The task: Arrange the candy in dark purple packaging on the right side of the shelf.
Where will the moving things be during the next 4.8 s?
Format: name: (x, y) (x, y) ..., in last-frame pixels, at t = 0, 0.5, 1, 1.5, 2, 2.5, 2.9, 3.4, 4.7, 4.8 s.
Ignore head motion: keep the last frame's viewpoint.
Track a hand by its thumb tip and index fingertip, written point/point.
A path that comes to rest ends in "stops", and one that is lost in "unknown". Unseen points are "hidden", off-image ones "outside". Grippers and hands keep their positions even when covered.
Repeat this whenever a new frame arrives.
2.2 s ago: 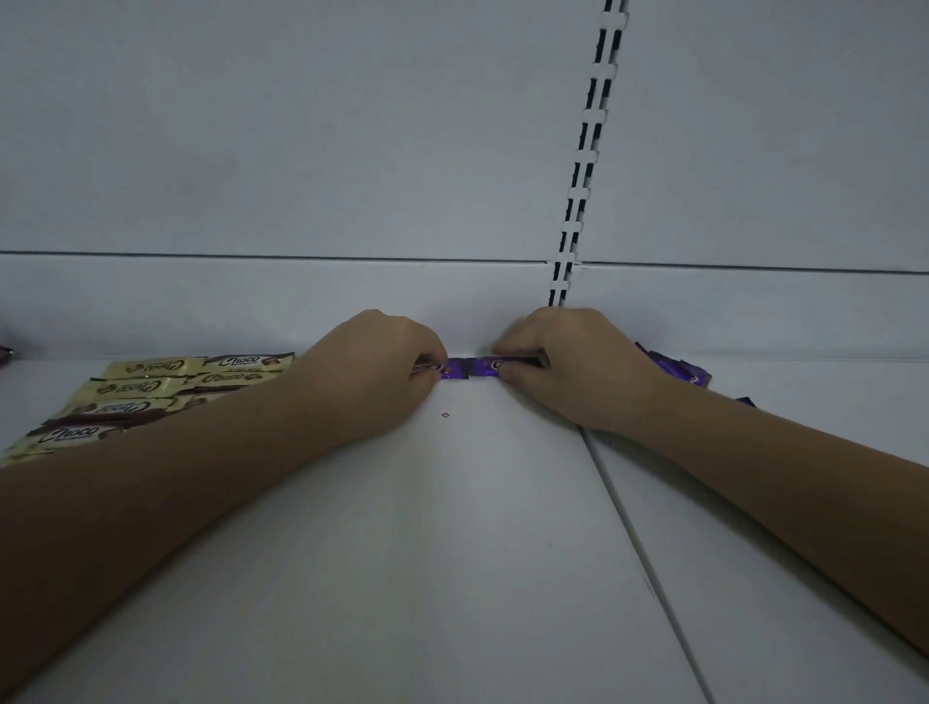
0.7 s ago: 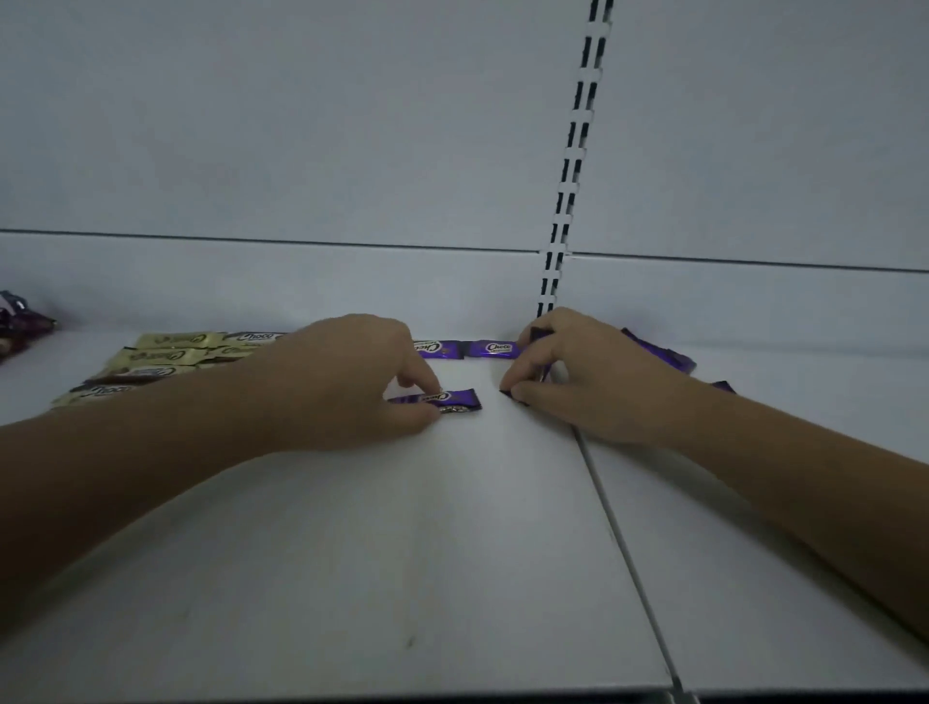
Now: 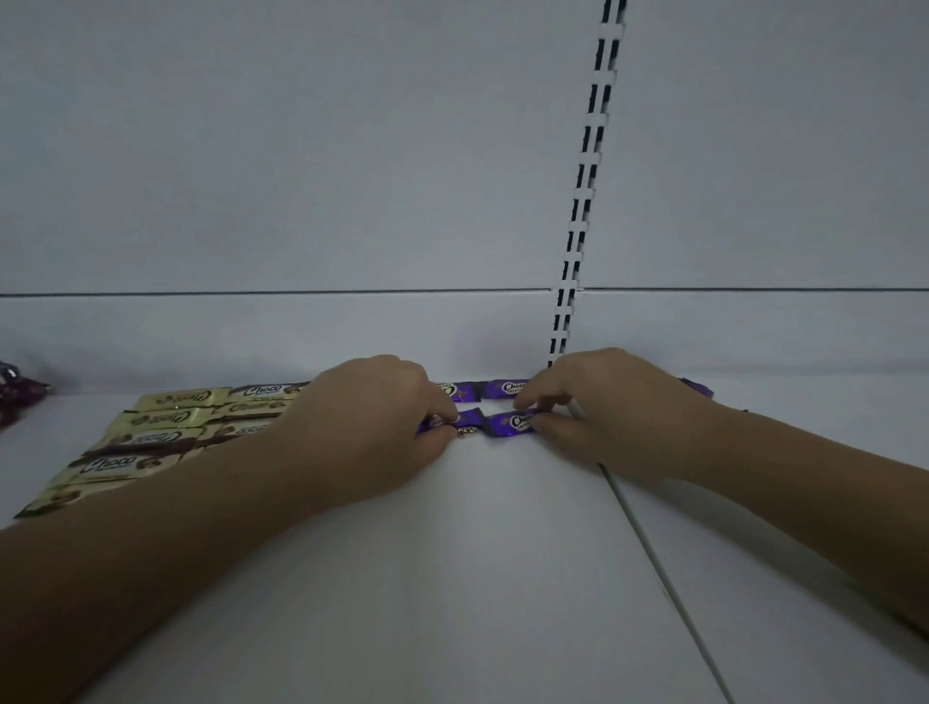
dark purple candy packet: hidden hidden hidden (637, 379) (637, 378) (481, 430) (471, 443) (458, 435) hidden hidden
dark purple candy packet: hidden hidden hidden (738, 457) (760, 449) (577, 434) (550, 438) (516, 427) hidden hidden
left hand: (457, 418)/(452, 423) (443, 411)/(456, 418) (445, 411)/(463, 416) (603, 398)/(602, 385) (623, 373)/(622, 380) (464, 411)/(493, 410) (476, 438)/(474, 440) (459, 433)/(456, 441) (634, 383)/(612, 388) (635, 379)/(624, 380)
right hand: (528, 410)/(506, 403) (524, 402)/(503, 401) (517, 396)/(501, 395) (687, 407)/(704, 411) (724, 424)/(709, 411) (562, 418)/(556, 413) (554, 441)/(532, 435) (529, 427)/(508, 419) (692, 431)/(709, 430) (691, 428)/(709, 427)

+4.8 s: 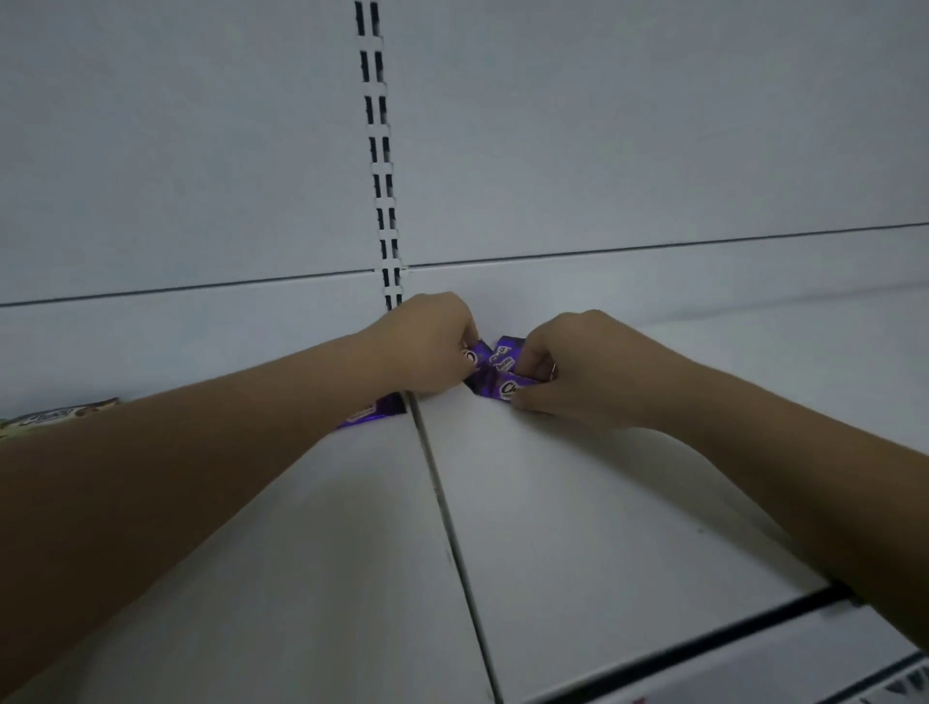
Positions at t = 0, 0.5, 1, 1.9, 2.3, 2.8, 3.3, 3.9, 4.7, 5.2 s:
dark purple candy packet: (475, 357) (336, 373) (226, 484) (239, 462) stops
dark purple candy packet: (508, 388) (432, 394) (368, 446) (361, 434) stops
dark purple candy packet: hidden hidden hidden (502, 361) (494, 370) (521, 362) (311, 420) (238, 506) (283, 488) (283, 488)
dark purple candy packet: (541, 384) (541, 384) (541, 384) (541, 384) (541, 384) (551, 388) (419, 436) (351, 475) (366, 459) (366, 459)
dark purple candy packet: hidden hidden hidden hidden hidden hidden hidden (466, 384) (466, 384) (543, 355)
left hand: (472, 351)/(467, 353) (336, 359)/(363, 353) (245, 482)/(287, 458) (266, 459)/(287, 447) (389, 363)/(386, 367) (524, 370)/(513, 351) (322, 435)/(324, 407) (243, 520)/(284, 479) (347, 419)/(351, 406) (525, 357)/(498, 366)
right hand: (509, 392)/(532, 389) (413, 391)/(412, 377) (361, 458)/(345, 450) (358, 432)/(337, 419) (521, 355)/(495, 351) (545, 390)/(539, 380) (410, 426)/(397, 416) (352, 485)/(337, 476) (473, 354)/(453, 357) (525, 366)/(532, 348)

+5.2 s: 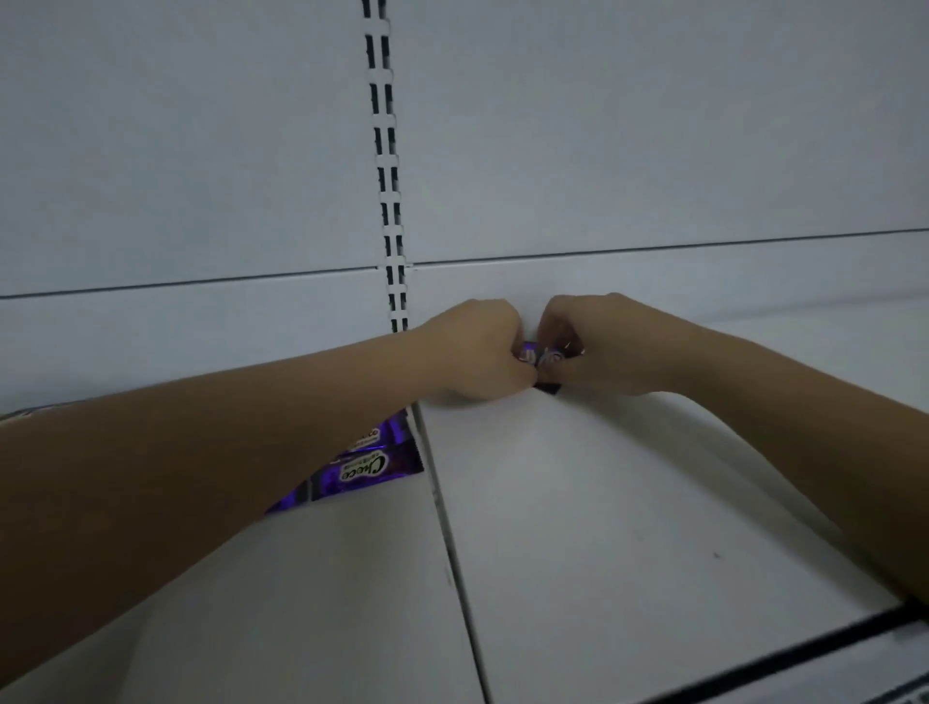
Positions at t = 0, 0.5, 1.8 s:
dark purple candy packet: (528, 353) (536, 375) (226, 538)
dark purple candy packet: (553, 363) (558, 406) (265, 571)
left hand: (532, 361)/(505, 368) (532, 378)/(512, 373) (224, 564)/(280, 499)
right hand: (533, 370)/(541, 352) (566, 408)/(558, 388) (376, 513)/(359, 502)

